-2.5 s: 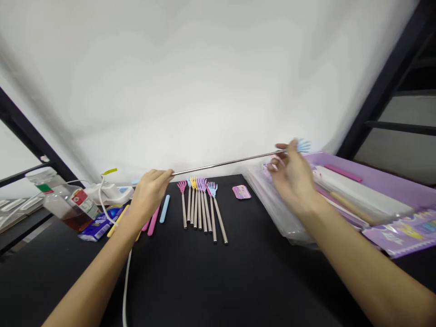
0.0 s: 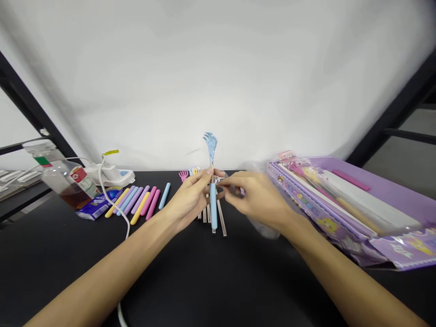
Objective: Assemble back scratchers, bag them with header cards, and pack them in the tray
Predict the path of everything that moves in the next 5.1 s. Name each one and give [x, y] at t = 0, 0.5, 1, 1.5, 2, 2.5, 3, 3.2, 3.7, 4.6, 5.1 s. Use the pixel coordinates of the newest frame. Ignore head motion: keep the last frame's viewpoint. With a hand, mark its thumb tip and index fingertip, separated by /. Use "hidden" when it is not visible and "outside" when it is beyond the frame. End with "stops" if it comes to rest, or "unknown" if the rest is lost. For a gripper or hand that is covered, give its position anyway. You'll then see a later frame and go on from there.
blue telescopic back scratcher: [213, 180] [209, 177] [237, 181] [248, 173] [207, 177] [199, 179] [192, 166] [197, 173] [197, 171] [205, 189] [219, 220]
clear plastic sleeve bag: [249, 200] [213, 170] [197, 169] [191, 168] [191, 169] [196, 176] [192, 166] [197, 173] [194, 166] [205, 187] [225, 222]
left hand: [215, 167]/[224, 177] [204, 163]/[213, 165] [196, 171]/[176, 152] [195, 170]/[180, 153] [212, 175]/[203, 160] [204, 171]/[200, 165] [211, 177]/[207, 175] [215, 180]/[208, 178] [223, 190]/[219, 182] [187, 161]/[188, 153] [199, 175]/[188, 153]
right hand: [228, 188]/[218, 187] [214, 189]/[213, 193] [250, 181]/[250, 189] [260, 175]/[258, 175] [225, 185]/[229, 184] [228, 202]/[229, 195] [233, 205]/[223, 192] [226, 202]/[224, 199] [221, 187]/[225, 182] [221, 211]/[235, 210] [240, 242]/[232, 215]

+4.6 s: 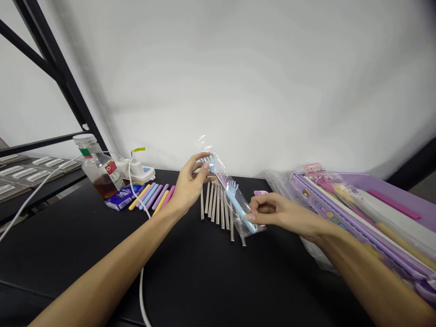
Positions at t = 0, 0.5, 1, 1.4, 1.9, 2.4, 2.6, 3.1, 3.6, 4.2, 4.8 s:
blue telescopic back scratcher: [229, 193] [243, 227] [250, 261] [251, 271] [252, 273] [252, 274] [252, 274] [252, 271] [245, 263] stops
clear plastic sleeve bag: [230, 192] [249, 230] [256, 258] [257, 264] [256, 265] [257, 265] [256, 265] [257, 264] [250, 256] stops
pink and purple header card: [260, 193] [260, 193] [260, 193] [260, 193] [264, 196] [266, 196] [266, 194] [271, 175] [241, 166] [238, 176] [241, 177]
left hand: [214, 164]/[213, 156] [224, 179]/[213, 156] [243, 202]/[232, 165] [250, 214]/[242, 172] [250, 215]/[243, 173] [251, 217]/[244, 174] [251, 216]/[244, 173] [250, 213]/[243, 171] [244, 207]/[229, 164] [244, 207]/[227, 160] [244, 205]/[226, 162]
right hand: [245, 219]/[259, 220] [266, 255]/[255, 224] [264, 204]/[257, 188] [265, 202]/[254, 190] [268, 197]/[258, 186] [265, 197]/[261, 186] [266, 196]/[262, 185] [262, 182]/[268, 166] [243, 169]/[241, 164] [239, 174]/[243, 177] [243, 179]/[243, 171]

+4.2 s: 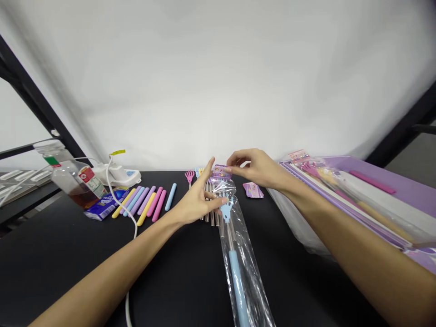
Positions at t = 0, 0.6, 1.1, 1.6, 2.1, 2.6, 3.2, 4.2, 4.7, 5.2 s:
blue telescopic back scratcher: [234, 257] [231, 257] [228, 254] [231, 250] [232, 249] [239, 234] [332, 185] [362, 196] [377, 201] [377, 201]
clear plastic sleeve bag: [239, 253] [236, 253] [234, 254] [238, 251] [238, 249] [245, 237] [335, 188] [362, 196] [377, 201] [377, 201]
pink and purple header card: [221, 171] [226, 171] [226, 175] [224, 178] [223, 178] [214, 166] [256, 133] [312, 157] stops
left hand: [230, 202]/[211, 156] [230, 200]/[210, 157] [229, 197]/[214, 159] [230, 192]/[213, 157] [229, 192]/[213, 159] [223, 177]/[205, 150] [273, 144]/[262, 123] [331, 195]/[328, 185] [331, 196]/[326, 184] [304, 186]/[302, 179]
right hand: [223, 169]/[229, 171] [227, 173]/[228, 165] [226, 170]/[226, 171] [226, 169]/[224, 172] [225, 175]/[227, 178] [226, 181]/[236, 169] [310, 181]/[312, 173] [369, 197]/[355, 190] [357, 189]/[348, 185] [331, 167]/[327, 166]

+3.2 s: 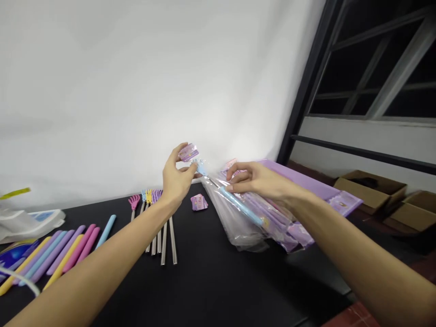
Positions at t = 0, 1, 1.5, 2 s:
blue telescopic back scratcher: [228, 195] [269, 192] [274, 195] [274, 195]
clear plastic sleeve bag: [230, 197] [269, 192] [274, 195] [274, 195]
pink and purple header card: [189, 153] [238, 166] stops
left hand: [200, 162]/[190, 144] [251, 196]/[251, 187] [251, 197]/[250, 187] [230, 194]/[232, 187]
right hand: [226, 191]/[229, 183] [277, 190]/[269, 186] [269, 185]/[265, 184] [244, 175]/[243, 174]

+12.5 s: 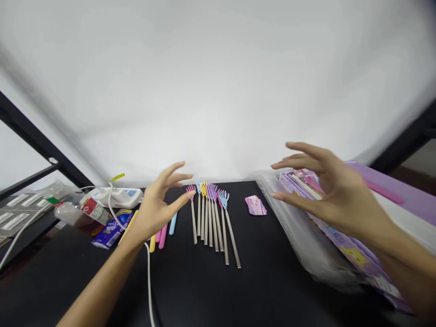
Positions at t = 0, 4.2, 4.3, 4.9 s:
left hand: [192, 193]/[183, 163] [209, 217]/[221, 211] [212, 214]/[223, 208] [206, 221]/[214, 217]
right hand: [276, 192]/[284, 151] outside [239, 258]/[239, 267] [247, 210]/[246, 213]

